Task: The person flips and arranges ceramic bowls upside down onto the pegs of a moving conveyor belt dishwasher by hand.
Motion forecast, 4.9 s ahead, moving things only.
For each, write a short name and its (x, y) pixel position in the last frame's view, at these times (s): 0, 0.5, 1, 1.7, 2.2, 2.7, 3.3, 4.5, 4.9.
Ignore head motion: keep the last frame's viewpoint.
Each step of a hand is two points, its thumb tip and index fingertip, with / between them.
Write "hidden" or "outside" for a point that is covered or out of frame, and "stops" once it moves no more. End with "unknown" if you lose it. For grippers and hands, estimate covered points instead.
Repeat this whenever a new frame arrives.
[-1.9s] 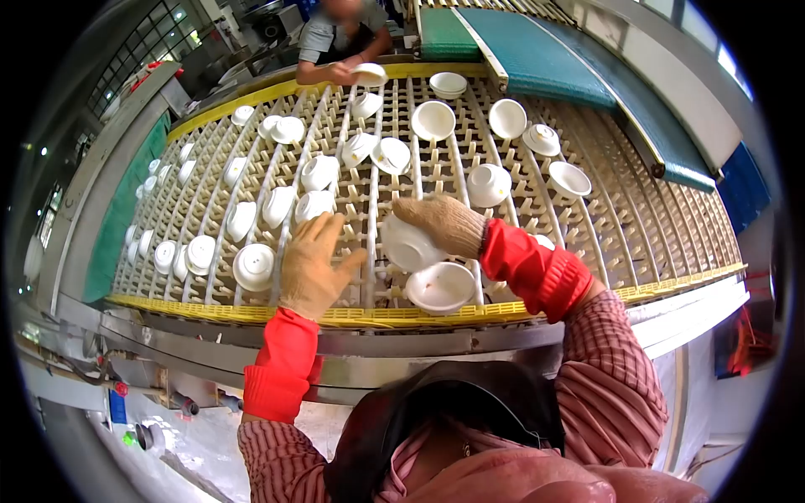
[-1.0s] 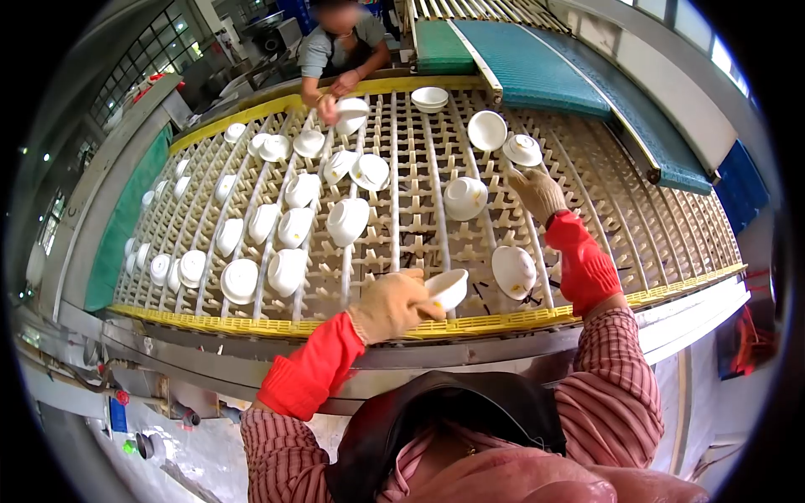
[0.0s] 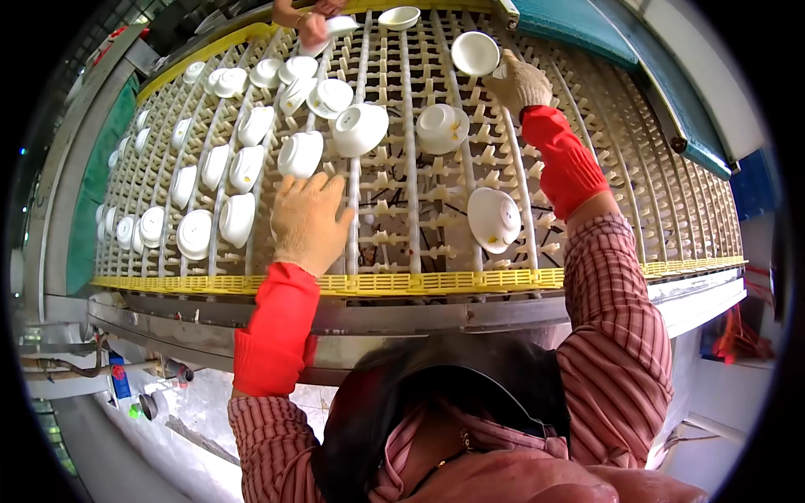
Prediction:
white ceramic bowl: (299, 155) (299, 155) (299, 155) (299, 155) (299, 155) (299, 155) (302, 148) (319, 153) (319, 153)
white ceramic bowl: (333, 225) (301, 219) stops
white ceramic bowl: (360, 128) (384, 130) (374, 139) stops
white ceramic bowl: (475, 53) (475, 53) (472, 53) (461, 84) (461, 84) (448, 84) hidden hidden hidden
white ceramic bowl: (501, 70) (501, 73) (461, 86) stops
white ceramic bowl: hidden hidden (569, 62) (563, 111) (557, 146) (511, 96) stops
left hand: (349, 215)/(340, 182) (388, 160)/(376, 122) (380, 204)/(386, 188) (383, 201)/(386, 176) (413, 197)/(399, 200) (432, 200)/(403, 201) (310, 156)/(281, 139) (495, 231)/(469, 177) (490, 230)/(466, 175)
right hand: (484, 78)/(504, 63) (493, 88)/(506, 64) (481, 50)/(497, 31) (539, 130)/(552, 105) (551, 166)/(557, 128) (436, 94)/(439, 62) (527, 148)/(518, 118) (625, 126)/(636, 118) (617, 127)/(630, 111)

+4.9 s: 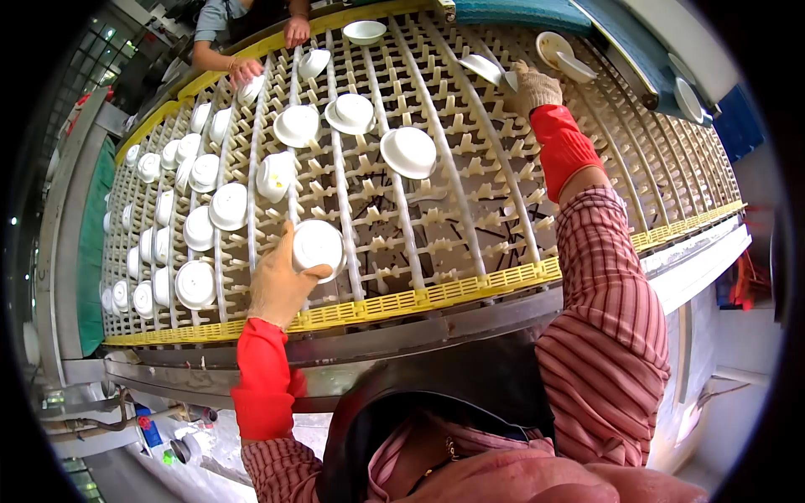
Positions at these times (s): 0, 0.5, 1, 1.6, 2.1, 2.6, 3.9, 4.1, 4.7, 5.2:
white ceramic bowl: (316, 249) (316, 248) (313, 248) (322, 241) (309, 246) (296, 251) stops
white ceramic bowl: (511, 80) (526, 72) (405, 74) (395, 104) stops
white ceramic bowl: (576, 68) (576, 68) (576, 68) (591, 81) (474, 180) (389, 246) hidden hidden hidden hidden
white ceramic bowl: hidden hidden hidden hidden hidden hidden hidden hidden (583, 74) (569, 55)
left hand: (320, 269)/(286, 223) (326, 264)/(287, 225) (324, 257)/(285, 225) (339, 242)/(308, 213) (363, 245)/(331, 234) (358, 231)/(337, 214) (434, 217)/(422, 198) (431, 218)/(418, 198) (423, 219)/(411, 197) (423, 215)/(416, 191)
right hand: (507, 93)/(522, 68) (535, 69)/(539, 47) (413, 80)/(415, 56) (570, 91)/(581, 93) (473, 121)/(452, 131) (564, 142)/(547, 136) (584, 101)/(578, 66) (584, 98)/(588, 71) (593, 85)/(606, 68) (565, 63)/(568, 60)

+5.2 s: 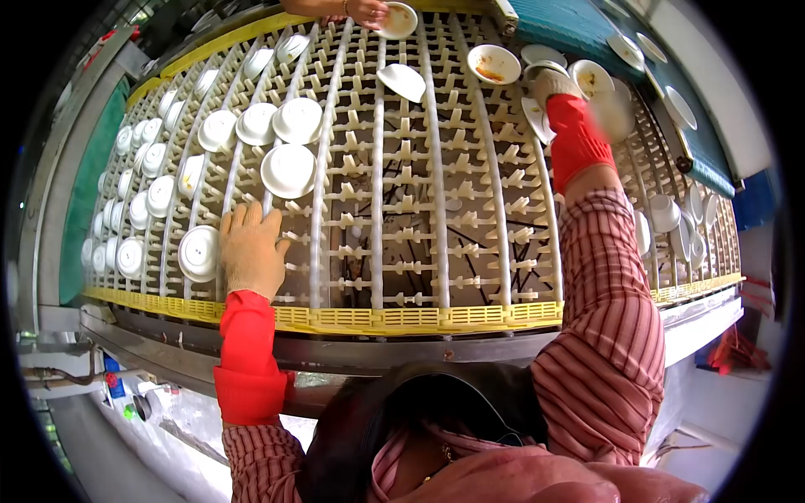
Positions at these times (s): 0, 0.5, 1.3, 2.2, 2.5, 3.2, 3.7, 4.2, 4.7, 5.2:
white ceramic bowl: (543, 72) (519, 75) (355, 146) stops
white bowl with orange stain: (493, 64) (493, 64) (491, 60) (443, 176) (462, 217) (463, 215) (402, 217) (418, 213) (413, 214) (407, 215)
white ceramic bowl: hidden hidden hidden (565, 113) (553, 98) (524, 68) (505, 50) (489, 59) (489, 59) hidden
white bowl with brown sauce: hidden hidden hidden hidden (589, 76) (589, 76) (589, 76) (589, 76) (576, 70) (513, 92)
left hand: (282, 242)/(275, 218) (309, 230)/(304, 219) (359, 223)/(339, 190) (416, 203)/(377, 164) (465, 236)/(432, 179) (466, 206)/(443, 183) (372, 201)/(360, 189) (429, 212)/(407, 185) (446, 205)/(429, 177) (480, 216)/(466, 190)
right hand: (528, 80)/(537, 77) (519, 71)/(517, 34) (482, 90)/(491, 81) (485, 120)/(466, 121) (537, 91)/(555, 76) (510, 85)/(532, 89) (506, 64)/(510, 20) (551, 86)/(554, 56) (579, 79)/(579, 72) (563, 132)/(550, 115)

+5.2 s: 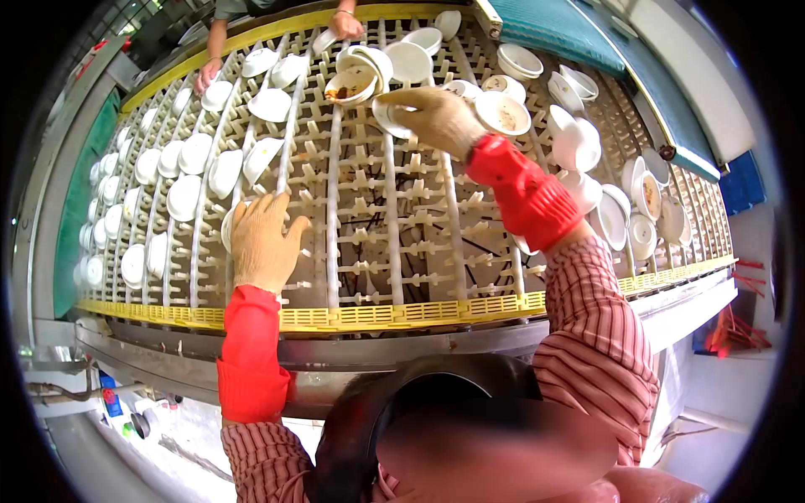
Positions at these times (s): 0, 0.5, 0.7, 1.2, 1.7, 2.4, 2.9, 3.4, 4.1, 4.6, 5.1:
white ceramic bowl: hidden (524, 218) (524, 218) (492, 215) (452, 211) (203, 249) stops
white ceramic bowl: hidden hidden hidden (600, 231) (585, 204) (574, 191) (518, 219) (312, 171) (312, 171) hidden hidden
white ceramic bowl: (576, 145) (462, 108) (441, 137) (441, 137) (441, 137) (441, 137) (441, 137) (436, 138) (365, 206) (378, 221) hidden
white ceramic bowl: hidden hidden hidden hidden hidden hidden hidden hidden (617, 226) (604, 201) (601, 199)
left hand: (298, 220)/(285, 198) (342, 215)/(320, 201) (351, 215)/(329, 202) (448, 266)/(460, 207) (471, 260)/(449, 246) (207, 272)/(180, 246) (255, 182)/(240, 162) (278, 159)/(265, 152) (296, 183)/(268, 151) (441, 144)/(417, 130) (510, 133)/(496, 134)
right hand: (395, 115)/(384, 101) (528, 128)/(540, 122) (512, 122)/(520, 114) (458, 253)/(450, 237) (576, 208)/(606, 193) (576, 200)/(600, 179) (530, 194)/(521, 165) (417, 168)/(425, 133) (416, 196)/(418, 178) (596, 204)/(614, 188) (596, 211)/(608, 186)

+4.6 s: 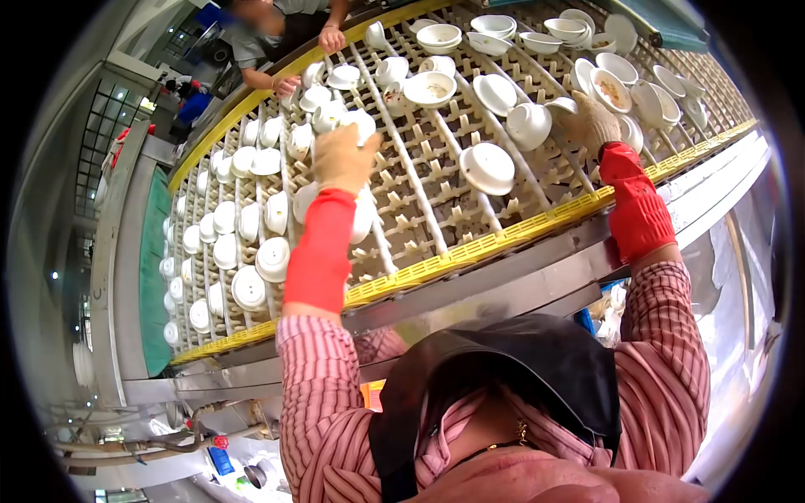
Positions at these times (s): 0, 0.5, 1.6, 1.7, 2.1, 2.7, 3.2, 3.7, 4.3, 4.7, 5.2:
white bowl with food specks: (430, 88) (429, 89) (336, 169) (340, 156) (345, 164) hidden hidden hidden hidden hidden hidden
white ceramic bowl: (528, 124) (528, 124) (528, 124) (528, 124) (539, 118) (366, 126) (335, 173) (335, 173) hidden hidden hidden
white ceramic bowl: (562, 111) (561, 110) (386, 162) stops
white bowl with food residue: (610, 89) (610, 89) (612, 87) (617, 92) (606, 82) (539, 125) (544, 130) (548, 129) (398, 234) stops
white ceramic bowl: hidden hidden hidden hidden (617, 71) (617, 71) (617, 71) (617, 71) (607, 109) (464, 199) (451, 192)
white bowl with food residue: hidden hidden hidden hidden hidden hidden hidden hidden hidden (662, 125) (643, 104)
left hand: (379, 137)/(361, 135) (443, 97)/(437, 103) (343, 175)/(320, 174) (381, 159)/(356, 151) (563, 136)/(536, 101) (387, 142)/(372, 111) (518, 177)/(496, 142) (551, 158)/(539, 144) (378, 197)/(361, 207) (380, 194)/(368, 210) (429, 184)/(418, 185)
right hand: (561, 117)/(575, 95) (564, 124)/(567, 95) (567, 94)/(564, 64) (573, 93)/(571, 57) (569, 94)/(581, 90) (537, 111)/(524, 110) (514, 83)/(511, 78) (627, 82)/(633, 77) (613, 84)/(595, 76) (535, 123)/(511, 105) (632, 107)/(638, 94)

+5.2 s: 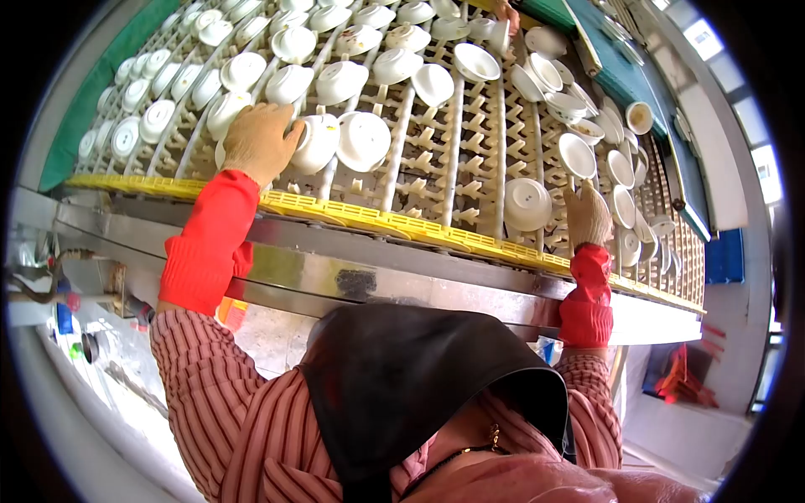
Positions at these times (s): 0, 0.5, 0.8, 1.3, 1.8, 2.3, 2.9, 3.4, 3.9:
white bowl with food residue: (579, 195) (502, 118) (440, 125) stops
white ceramic bowl: (576, 155) (576, 155) (568, 142) (561, 141) (486, 111) stops
white ceramic bowl: hidden hidden hidden (573, 185) (576, 178) (575, 182) (382, 87) (378, 93) (374, 92)
white ceramic bowl: hidden hidden hidden hidden (570, 104) (589, 114) (591, 182) (428, 177) (428, 177)
left hand: (295, 122)/(287, 118) (358, 156)/(358, 112) (371, 148)/(365, 110) (546, 235)/(561, 205) (570, 204)/(568, 187) (559, 199)/(555, 194) (391, 92)/(379, 55) (377, 96)/(353, 82) (475, 149)/(473, 118)
right hand: (565, 190)/(583, 186) (541, 110)/(524, 104) (551, 141)/(575, 123) (566, 141)/(567, 128) (561, 106)/(574, 91) (561, 133)/(568, 130) (600, 166)/(601, 157) (549, 146)/(551, 127) (574, 151)/(578, 152)

